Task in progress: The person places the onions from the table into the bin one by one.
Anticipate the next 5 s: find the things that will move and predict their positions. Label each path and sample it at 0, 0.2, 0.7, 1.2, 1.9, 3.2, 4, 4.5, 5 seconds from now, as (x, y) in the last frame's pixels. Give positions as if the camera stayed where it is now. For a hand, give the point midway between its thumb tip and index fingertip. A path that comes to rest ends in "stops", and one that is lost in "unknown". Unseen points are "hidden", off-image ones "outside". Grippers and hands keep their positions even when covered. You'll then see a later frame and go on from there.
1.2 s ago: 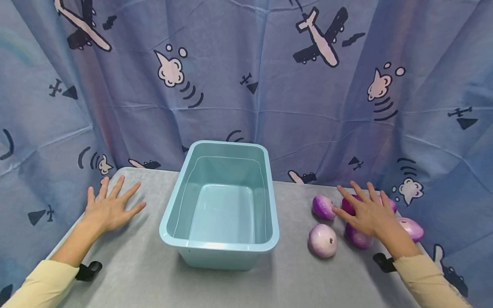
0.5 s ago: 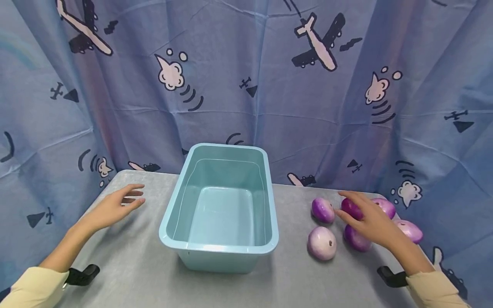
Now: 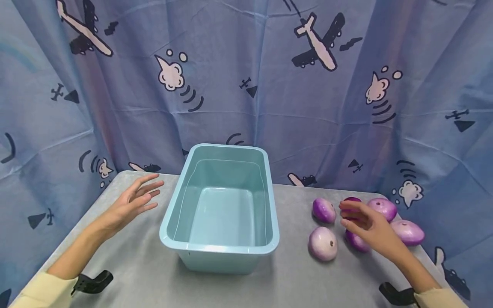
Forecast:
pale purple and white onion: (323, 244) (323, 244) (323, 244) (323, 244) (323, 244) (322, 236) (322, 208) (315, 196) (303, 187)
left hand: (165, 185) (171, 187) (181, 195) (186, 198) (187, 198) (191, 193) (190, 188) stops
right hand: (349, 212) (347, 215) (344, 222) (338, 229) (332, 236) (328, 232) (330, 205) (323, 194) (311, 186)

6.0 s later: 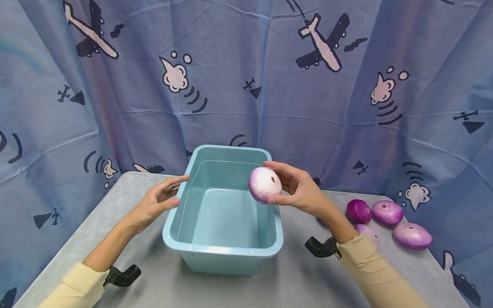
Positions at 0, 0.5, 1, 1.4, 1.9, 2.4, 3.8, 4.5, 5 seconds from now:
pale purple and white onion: (264, 185) (215, 233) stops
dark purple and white onion: (365, 238) (365, 238) (365, 238) (365, 238) (365, 238) (365, 238) (365, 238) (363, 236) (364, 227)
right hand: (274, 182) (290, 187) (312, 198) (324, 207) (347, 213) (368, 217) (373, 232) (369, 233) (372, 223)

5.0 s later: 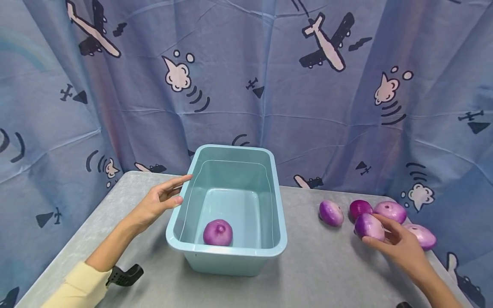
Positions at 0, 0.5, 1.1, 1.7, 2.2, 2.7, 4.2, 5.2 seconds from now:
dark purple and white onion: (369, 228) (359, 213) (338, 203) (316, 192) (301, 184) (286, 182) (238, 230) (238, 230)
right hand: (375, 224) (367, 210) (345, 201) (325, 190) (310, 183) (295, 181) (317, 200) (349, 210)

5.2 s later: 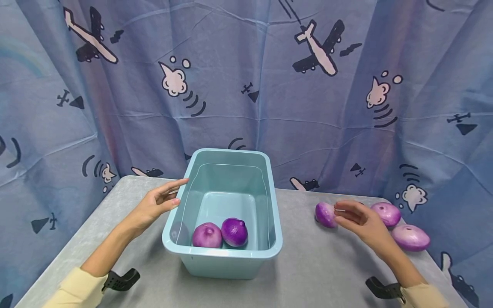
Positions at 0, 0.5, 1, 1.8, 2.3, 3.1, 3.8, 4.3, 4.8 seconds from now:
dark purple and white onion: (327, 215) (327, 215) (327, 215) (327, 214) (327, 214) (326, 207) (321, 202) (314, 198) (305, 194)
right hand: (344, 211) (344, 211) (339, 210) (332, 209) (332, 209) (334, 204) (330, 198) (323, 194) (314, 191)

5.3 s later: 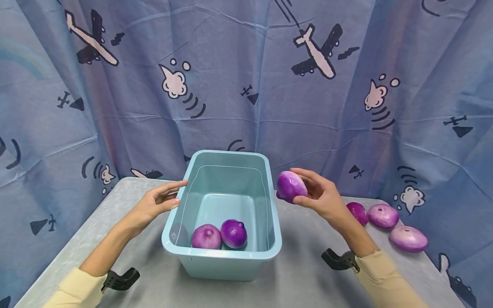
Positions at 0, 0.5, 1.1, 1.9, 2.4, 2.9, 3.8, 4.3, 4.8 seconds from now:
dark purple and white onion: (292, 187) (276, 181) (244, 247) stops
right hand: (300, 184) (284, 179) (273, 180) (308, 196) (334, 205) (353, 214) (397, 224) (420, 232) (434, 237)

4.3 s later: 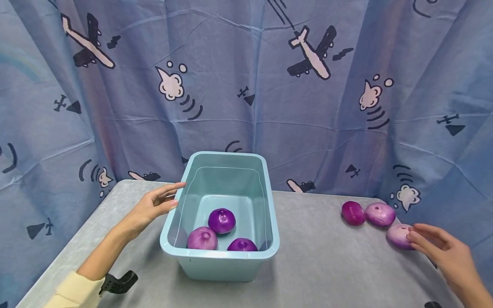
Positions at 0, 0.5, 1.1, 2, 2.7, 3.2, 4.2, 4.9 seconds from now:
wide pale pink-purple onion: (403, 237) (403, 237) (403, 237) (406, 236) (408, 233) (406, 221) (345, 201) (324, 191)
right hand: (416, 230) (430, 234) (425, 234) (412, 230) (413, 227) (408, 217) (351, 198) (330, 190)

